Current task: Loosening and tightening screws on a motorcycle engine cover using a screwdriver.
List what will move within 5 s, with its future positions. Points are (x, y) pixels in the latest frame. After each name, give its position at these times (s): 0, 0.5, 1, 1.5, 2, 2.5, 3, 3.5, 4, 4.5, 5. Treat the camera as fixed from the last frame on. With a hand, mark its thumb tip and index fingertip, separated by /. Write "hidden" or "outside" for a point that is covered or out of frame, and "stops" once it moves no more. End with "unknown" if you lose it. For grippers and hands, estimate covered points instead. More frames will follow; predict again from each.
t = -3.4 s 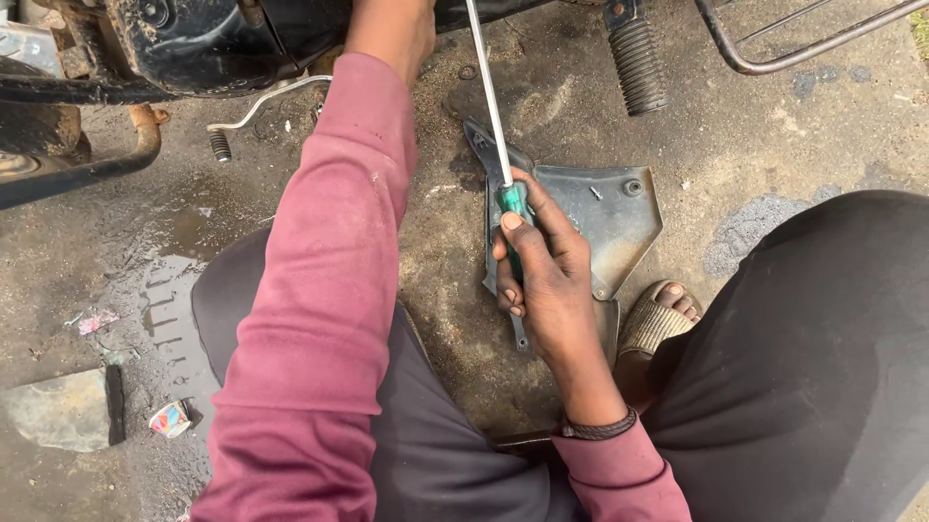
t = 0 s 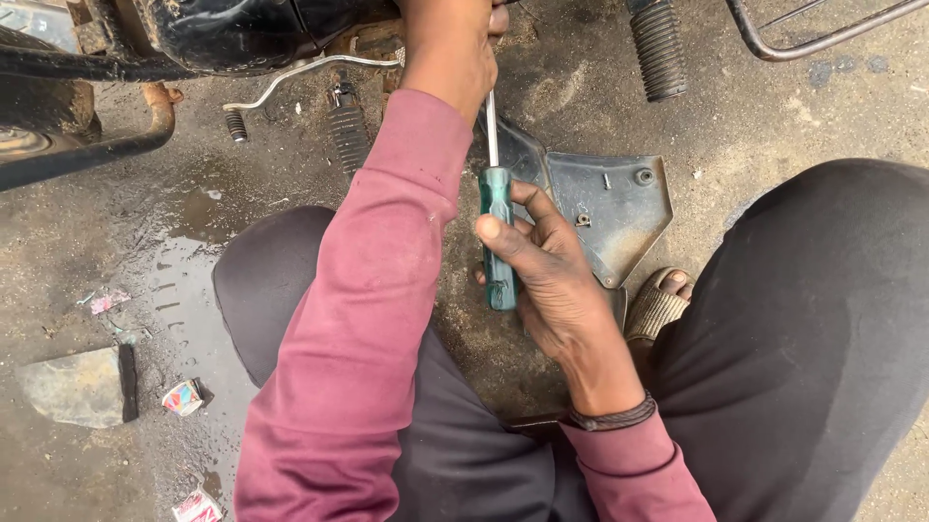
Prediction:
green-handled screwdriver: (495, 188) (491, 174) (507, 188) (519, 182) (529, 166) (543, 167) (549, 162) (546, 165) (546, 174) (547, 168) (524, 172)
right hand: (497, 219)/(490, 197) (489, 241)/(495, 242) (518, 219)/(546, 197) (533, 240)/(511, 231) (528, 230)/(526, 192) (564, 227)/(545, 185) (552, 219)/(605, 170) (601, 203)/(535, 207) (595, 212)/(536, 216) (603, 206)/(551, 193) (570, 209)/(528, 201)

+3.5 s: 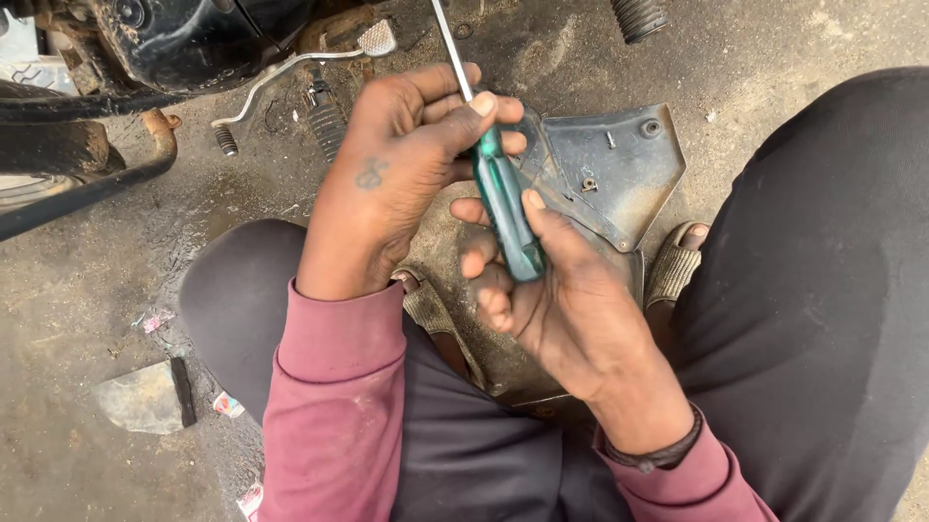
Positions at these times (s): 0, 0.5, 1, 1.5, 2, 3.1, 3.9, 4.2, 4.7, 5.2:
green-handled screwdriver: (486, 148) (494, 157) (490, 151) (473, 157) (488, 187) (450, 130) (458, 145) (472, 161) (477, 187) (478, 151)
left hand: (490, 96)/(503, 84) (509, 114)/(497, 83) (494, 97)/(488, 86) (455, 66)/(461, 69) (490, 129)/(464, 106) (465, 116)/(463, 135) (445, 101)/(453, 60) (469, 97)/(462, 110) (469, 104)/(448, 54) (486, 94)/(457, 38)
right hand: (546, 181)/(483, 193) (546, 191)/(494, 201) (546, 185)/(499, 177) (520, 191)/(482, 187) (468, 220)/(508, 197) (489, 217)/(477, 218) (487, 187)/(480, 172) (475, 202)/(515, 204) (481, 204)/(465, 205) (491, 200)/(464, 201)

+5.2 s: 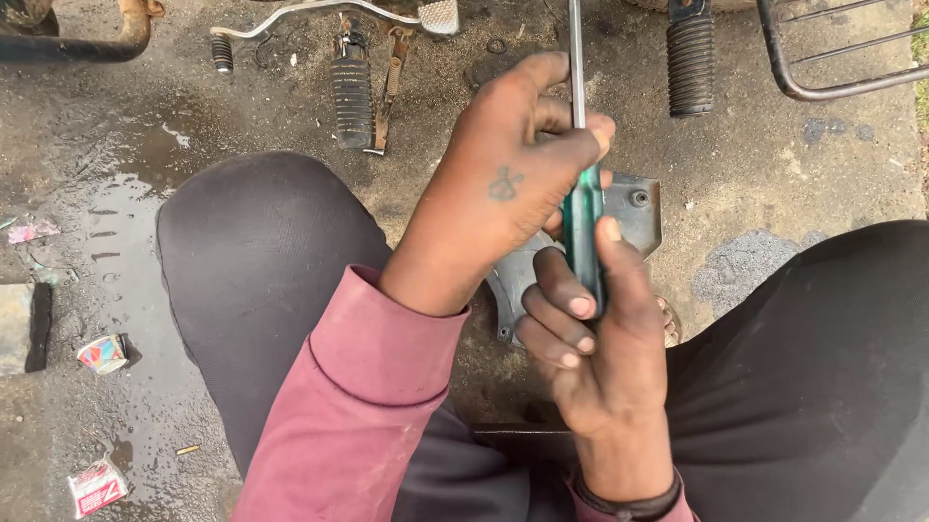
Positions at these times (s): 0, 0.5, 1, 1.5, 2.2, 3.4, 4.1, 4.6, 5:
green-handled screwdriver: (584, 180) (576, 173) (571, 166) (574, 172) (605, 200) (601, 170) (610, 211) (598, 201) (621, 186)
left hand: (612, 131)/(582, 68) (594, 100)/(582, 59) (604, 24)/(626, 50) (617, 41)/(631, 65) (670, 45)/(647, 53) (674, 1)/(662, 9) (647, 30)/(641, 51) (656, 49)/(633, 46) (651, 28)/(674, 56)
right hand: (596, 230)/(560, 223) (597, 221)/(550, 209) (588, 222)/(553, 253) (606, 221)/(560, 234) (585, 242)/(581, 209) (569, 263)/(609, 197) (575, 245)/(620, 226) (571, 236)/(622, 233) (603, 267)/(638, 218)

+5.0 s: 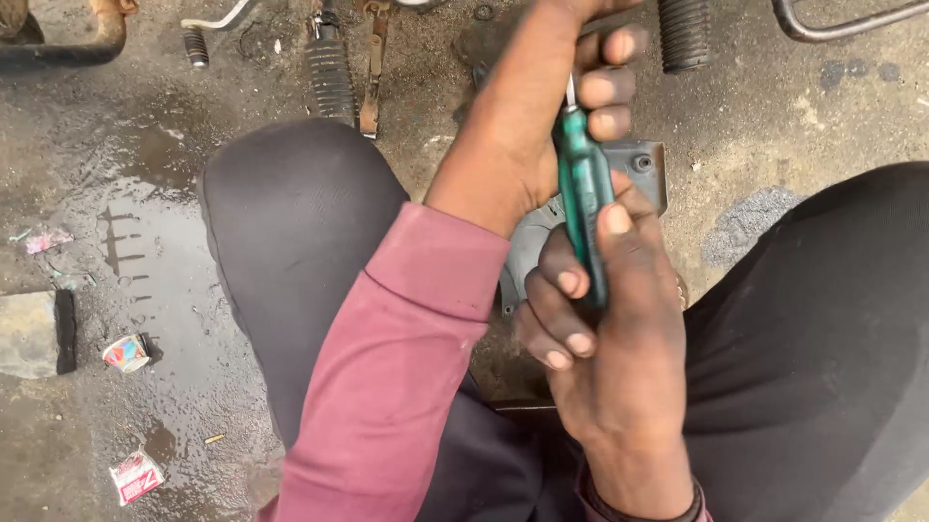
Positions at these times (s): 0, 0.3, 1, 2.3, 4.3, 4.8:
green-handled screwdriver: (578, 145) (569, 148) (531, 143) (558, 123) (518, 244) (511, 282)
left hand: outside outside/(587, 16) outside (594, 98)/(536, 61) unknown
right hand: (556, 232)/(596, 178) (564, 234)/(582, 193) (577, 200)/(540, 181) (508, 210)/(551, 199) (510, 311)/(529, 265) (507, 310)/(504, 275)

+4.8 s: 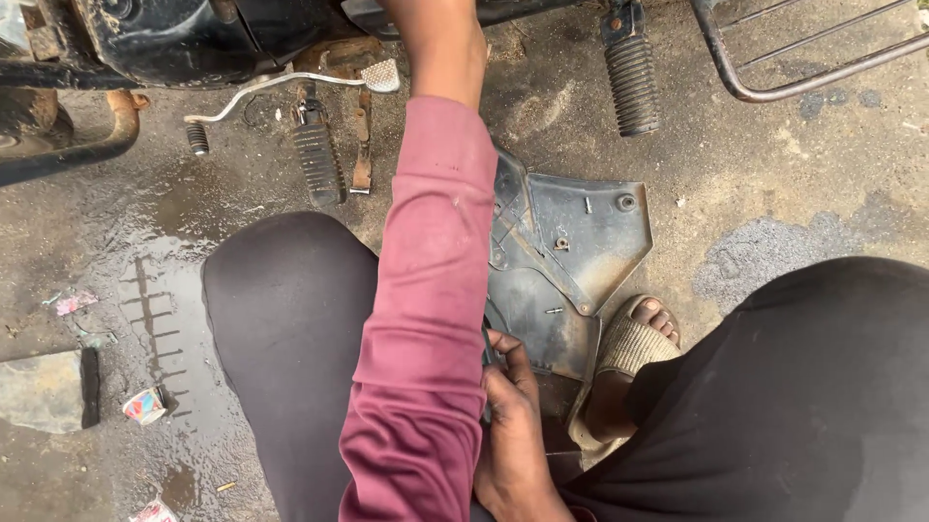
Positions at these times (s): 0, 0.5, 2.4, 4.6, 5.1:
green-handled screwdriver: (486, 345) hidden (406, 232) (455, 202) (385, 220)
right hand: (482, 375)/(480, 337) (490, 366)/(492, 340) (401, 264)/(393, 264) (410, 276)/(432, 273) (382, 272)/(399, 257)

